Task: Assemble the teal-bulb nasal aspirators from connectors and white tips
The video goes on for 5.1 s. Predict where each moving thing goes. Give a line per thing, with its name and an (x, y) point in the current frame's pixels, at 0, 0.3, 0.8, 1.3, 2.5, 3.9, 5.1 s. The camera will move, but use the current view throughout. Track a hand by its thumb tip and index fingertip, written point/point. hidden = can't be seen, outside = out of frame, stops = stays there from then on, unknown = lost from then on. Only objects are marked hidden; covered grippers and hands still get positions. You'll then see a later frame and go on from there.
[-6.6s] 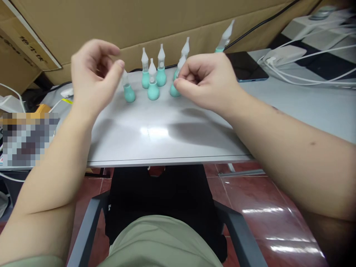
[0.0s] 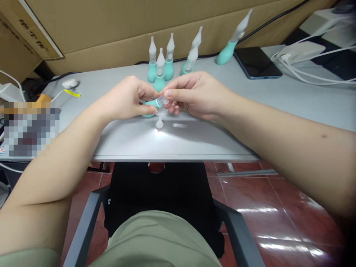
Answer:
teal bulb: hidden (149, 107) (142, 86) (140, 89) hidden hidden hidden
clear plastic connector: (163, 101) (162, 101) (169, 99) (167, 103) (162, 90) (162, 91) (163, 92)
right hand: (150, 97)/(164, 99) (152, 94)/(160, 97) (162, 108)/(164, 101) (158, 112)/(160, 103) (158, 93)/(173, 87) (155, 92)/(171, 92) (159, 92)/(173, 94)

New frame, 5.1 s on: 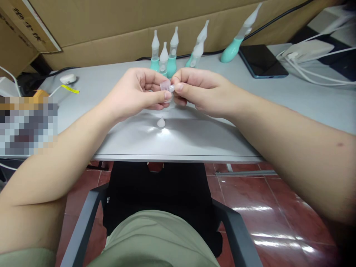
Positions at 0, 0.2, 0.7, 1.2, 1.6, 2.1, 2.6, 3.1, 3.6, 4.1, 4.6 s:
clear plastic connector: (166, 90) (165, 88) (165, 88) (164, 90) (162, 92) (156, 93) (143, 93) (141, 97) (140, 101) (143, 105) (143, 105)
short white nozzle tip: (161, 122) (161, 122) (161, 122) (161, 122) (161, 122) (161, 122) (161, 122) (161, 122) (161, 121) (157, 106) (160, 87)
tiny white valve cap: (172, 88) (171, 87) (170, 87) (170, 90) (168, 92) (168, 92) (157, 102) (148, 110) (141, 116) stops
left hand: (172, 98)/(169, 90) (170, 97)/(169, 89) (174, 97)/(168, 89) (173, 100)/(165, 90) (167, 104)/(166, 95) (159, 104)/(160, 95) (146, 101)/(142, 95) (140, 105)/(139, 101) (141, 111)/(139, 100) (150, 95)/(147, 80) (162, 102)/(170, 87)
right hand: (161, 89)/(176, 92) (158, 91)/(176, 90) (157, 86)/(175, 91) (158, 90)/(175, 94) (157, 94)/(174, 96) (155, 97)/(171, 96) (154, 114)/(157, 113) (148, 118)/(147, 120) (156, 117)/(154, 115) (155, 109)/(155, 105) (149, 81)/(164, 84)

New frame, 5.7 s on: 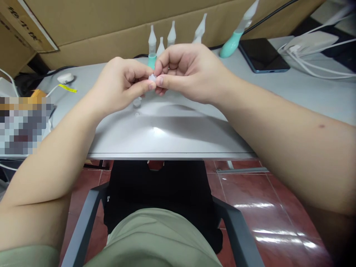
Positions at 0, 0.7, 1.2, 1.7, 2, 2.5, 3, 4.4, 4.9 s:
short white nozzle tip: (152, 79) (153, 83) (151, 75) (151, 76) (151, 78) (152, 76) (152, 78) (137, 101) (134, 125)
left hand: (159, 90)/(154, 97) (163, 91)/(156, 97) (159, 86)/(154, 93) (161, 89)/(149, 95) (162, 89)/(148, 96) (166, 86)/(155, 94) unknown
right hand: (147, 91)/(157, 77) (149, 101)/(158, 82) (145, 83)/(144, 70) (139, 74)/(155, 75) (141, 83)/(157, 77) (142, 80)/(159, 73) (145, 71)/(159, 72) (145, 102)/(146, 102) (146, 117)/(143, 123)

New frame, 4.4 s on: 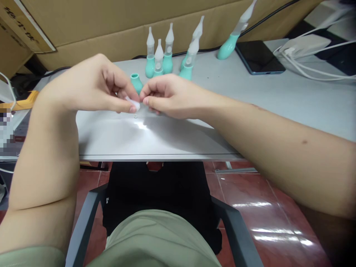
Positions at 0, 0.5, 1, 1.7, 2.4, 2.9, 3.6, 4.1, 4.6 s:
short white nozzle tip: (133, 104) (131, 127) (132, 125) (133, 119) (135, 117) (133, 117) stops
teal bulb: (158, 73) (158, 73) (158, 73) (158, 73) (158, 73) (158, 73) (158, 84) (151, 87) (145, 91)
clear plastic connector: (159, 64) (159, 64) (159, 64) (159, 64) (159, 64) (159, 64) (159, 65) (159, 66) (153, 70)
long white nozzle tip: (159, 51) (159, 51) (159, 51) (159, 51) (159, 51) (159, 51) (159, 50) (166, 47) (161, 46)
left hand: (144, 117)/(136, 107) (130, 130)/(132, 128) (129, 128)/(130, 127) (128, 121)/(128, 119) (131, 118)/(129, 117) (130, 120)/(129, 115) (151, 72)/(147, 74) (154, 82)/(152, 67) (162, 90)/(148, 88)
right hand: (142, 104)/(143, 104) (143, 119)/(140, 124) (147, 114)/(137, 121) (149, 115)/(139, 120) (148, 115)/(142, 118) (149, 102)/(144, 105) (155, 82)/(149, 63) (160, 62)/(151, 35) (109, 87)/(127, 67)

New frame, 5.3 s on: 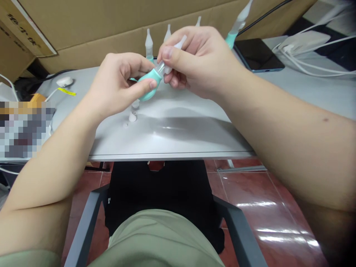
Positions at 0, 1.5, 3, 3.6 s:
teal bulb: (149, 85) (161, 83) (161, 88) (161, 88)
clear plastic connector: (161, 70) (167, 67) (157, 76) (162, 78)
long white nozzle tip: (174, 53) (182, 43) (168, 67) (173, 65)
right hand: (155, 51)/(164, 58) (158, 47)/(172, 50) (150, 81)/(162, 71) (153, 70)/(167, 71)

